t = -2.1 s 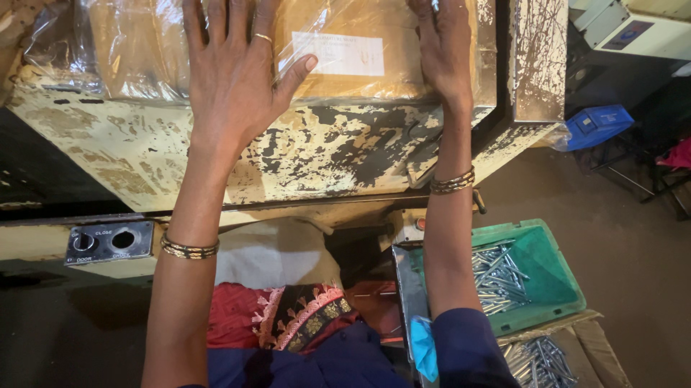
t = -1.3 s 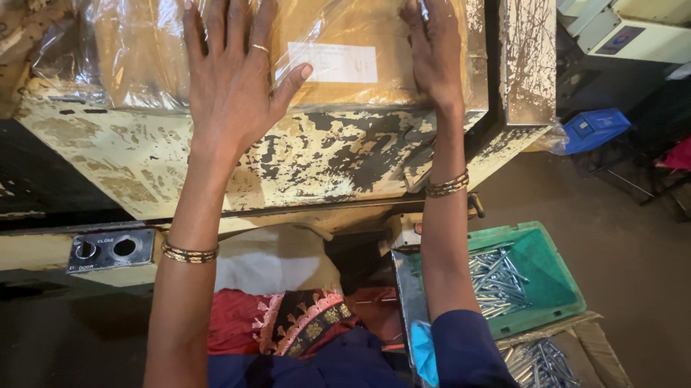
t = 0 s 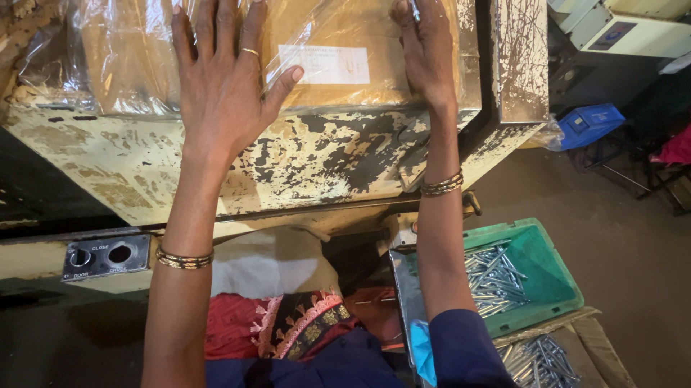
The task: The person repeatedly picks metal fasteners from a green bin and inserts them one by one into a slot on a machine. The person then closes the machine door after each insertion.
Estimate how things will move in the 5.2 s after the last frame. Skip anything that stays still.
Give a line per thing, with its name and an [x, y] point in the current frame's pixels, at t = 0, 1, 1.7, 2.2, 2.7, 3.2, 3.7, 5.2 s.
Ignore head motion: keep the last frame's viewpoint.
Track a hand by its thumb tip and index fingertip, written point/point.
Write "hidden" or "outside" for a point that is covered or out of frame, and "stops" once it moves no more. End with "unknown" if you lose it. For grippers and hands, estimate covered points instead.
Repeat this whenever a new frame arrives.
sliding machine door with plastic-covered panel: [279, 95] [279, 95] [279, 95] [279, 95] [279, 95] [283, 96] [204, 107] outside
steel pin fastener: [413, 11] [413, 11] [416, 13] [420, 12] [423, 11] outside [433, 21] [261, 31]
left hand: [295, 69]/[253, 9] [295, 69]/[254, 9] [298, 68]/[255, 10] [291, 66]/[253, 3] [426, 171]/[419, 153] [443, 168]/[437, 174] [395, 162]/[395, 184] [77, 200]/[93, 221]
right hand: [401, 3]/[399, 11] [401, 5]/[398, 10] [402, 4]/[401, 15] [406, 7]/[401, 18] [410, 2]/outside outside [424, 17]/[403, 5] [255, 12]/[246, 18]

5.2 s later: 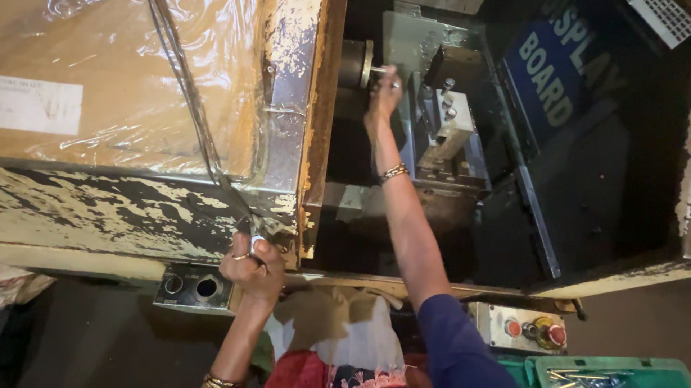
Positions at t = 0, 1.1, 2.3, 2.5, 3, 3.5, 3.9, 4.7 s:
sliding machine door with plastic-covered panel: [130, 135] [138, 132] [123, 139] [162, 166] [157, 187] [157, 187] [157, 187] [265, 218]
steel pin fastener: [393, 83] [391, 76] [395, 79] [390, 75] [378, 65] [372, 65] [366, 65] hidden
steel pin fastener: [379, 70] [379, 70] hidden hidden hidden [387, 70] [380, 77] [530, 265]
black rotary switch knob: [173, 285] [173, 285] [173, 285] [173, 285] [153, 273] [176, 271] [170, 279] [225, 289]
left hand: [259, 235]/[261, 251] [252, 236]/[256, 251] [266, 233]/[266, 242] [277, 224]/[274, 234] [175, 261]/[159, 261] [187, 263]/[181, 272] [169, 273]/[163, 274] [219, 255]/[208, 261]
right hand: [392, 67]/[381, 71] [401, 61]/[386, 68] [391, 67]/[391, 64] [395, 65]/[386, 74] [374, 63]/[371, 58] [378, 59]/[384, 55] [367, 79]/[374, 63] [524, 280]/[536, 272]

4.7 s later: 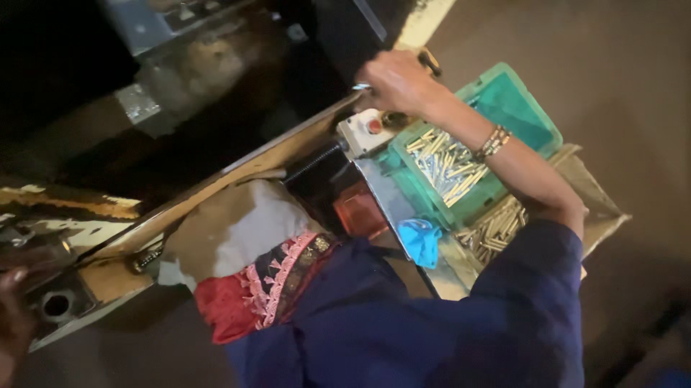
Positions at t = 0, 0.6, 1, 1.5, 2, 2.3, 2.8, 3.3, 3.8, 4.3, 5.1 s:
sliding machine door with plastic-covered panel: [49, 221] outside [36, 79] [109, 43] [110, 28] stops
steel pin fastener: [363, 87] [378, 113] [389, 131] [403, 154] [422, 163] [417, 164] [324, 162] [319, 155] [317, 154] [318, 153] [330, 148]
black rotary switch knob: [26, 335] [49, 320] stops
left hand: [39, 292]/[34, 305] [180, 189]/[186, 196] [309, 100]/[303, 113] [371, 58]/[360, 69] [355, 184]/[350, 177] [357, 190]/[352, 183] [346, 196]/[343, 195] [342, 194]/[337, 188] [347, 195]/[341, 186] [350, 195]/[343, 192] [356, 201]/[352, 188]
right hand: [361, 106]/[369, 91] [385, 134]/[392, 122] [389, 125]/[396, 109] [415, 163]/[402, 151] [428, 176]/[417, 159] [421, 178]/[415, 162] [334, 165]/[327, 158] [330, 158]/[333, 154] [324, 156]/[329, 153] [325, 155]/[326, 152] [335, 158]/[344, 149]

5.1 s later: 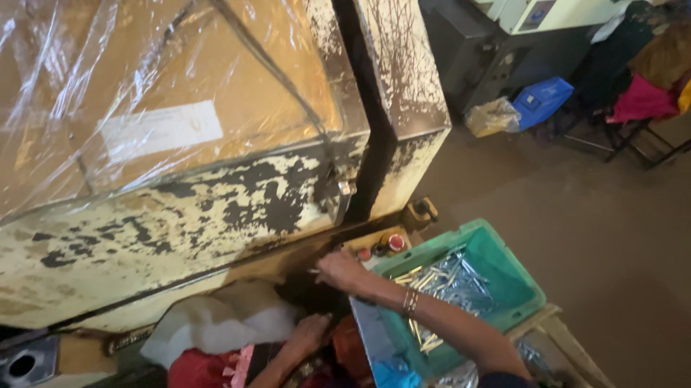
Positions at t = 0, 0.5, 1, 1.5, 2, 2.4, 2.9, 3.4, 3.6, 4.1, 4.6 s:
sliding machine door with plastic-covered panel: [151, 167] [151, 167] [151, 167] [151, 167] [151, 167] [151, 167] [151, 167] [151, 167] [151, 167] [151, 167] [155, 191]
steel pin fastener: [315, 272] [320, 270] [375, 302] [525, 352] hidden hidden hidden hidden hidden hidden hidden
steel pin fastener: hidden hidden hidden hidden hidden hidden hidden hidden [423, 288] [358, 274] [343, 300]
left hand: [333, 330]/[330, 315] [332, 328]/[324, 324] [327, 332]/[324, 329] [323, 336]/[318, 333] [321, 336]/[316, 332] [325, 329]/[318, 327] [326, 332]/[319, 327] [326, 337]/[321, 333] [320, 315]/[321, 307] [340, 219]/[329, 204] [345, 193]/[349, 223]
right hand: [317, 282]/[328, 274] [324, 273]/[311, 261] [376, 305]/[363, 284] [520, 361]/[530, 343] [416, 294]/[434, 294] [414, 284]/[427, 284] [412, 287]/[423, 293] [412, 288]/[424, 293] [415, 273]/[428, 284] [358, 278]/[355, 265] [350, 296]/[340, 283]

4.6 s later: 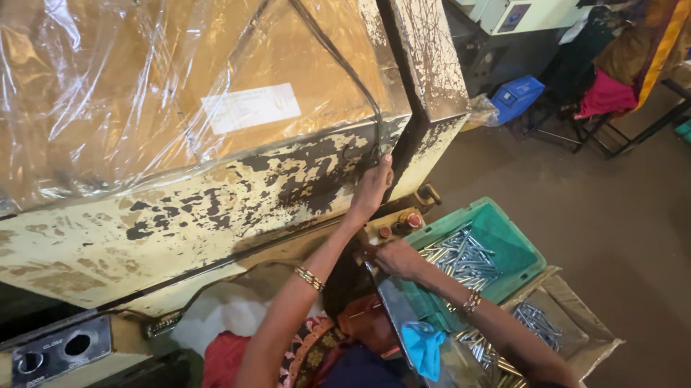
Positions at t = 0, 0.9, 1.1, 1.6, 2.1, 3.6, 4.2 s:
sliding machine door with plastic-covered panel: [211, 145] [62, 171] [35, 170] [19, 167] [26, 163] outside outside
steel pin fastener: [368, 262] [358, 271] [357, 272] [355, 268] [356, 265] [177, 50] hidden
left hand: [386, 156]/[384, 186] [186, 210]/[205, 243] [121, 219]/[146, 255] [98, 209]/[109, 223] [107, 202]/[114, 224] [105, 246]/[117, 259] [109, 244]/[123, 258]
right hand: [375, 259]/[365, 247] [359, 269]/[361, 262] [357, 269]/[360, 262] [356, 269]/[359, 262] [353, 260]/[350, 259] [209, 50]/[192, 50] [188, 38]/[186, 42]

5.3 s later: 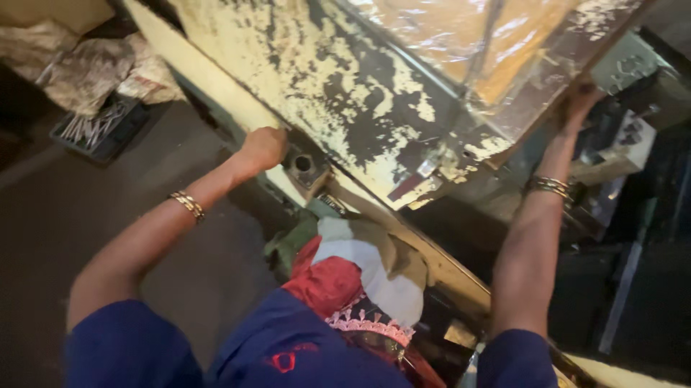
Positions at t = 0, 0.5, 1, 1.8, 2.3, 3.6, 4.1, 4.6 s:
sliding machine door with plastic-covered panel: [394, 70] [394, 70] [420, 77] [536, 215] [641, 254] [593, 191] [592, 157] [576, 172]
steel pin fastener: hidden [579, 90] [535, 99] [593, 374] outside hidden hidden hidden
black rotary switch knob: [281, 148] [280, 148] [309, 162] [397, 202] stops
left hand: [285, 146]/[281, 143] [280, 148]/[276, 139] [368, 182]/[372, 169] [459, 225]/[457, 226] [632, 324]/[593, 310] [637, 323]/[602, 312] [635, 330]/[611, 321] [623, 327]/[605, 321]
right hand: [592, 56]/[577, 50] [571, 73]/[567, 66] [526, 95]/[538, 84] [563, 382]/[584, 387] outside outside outside outside

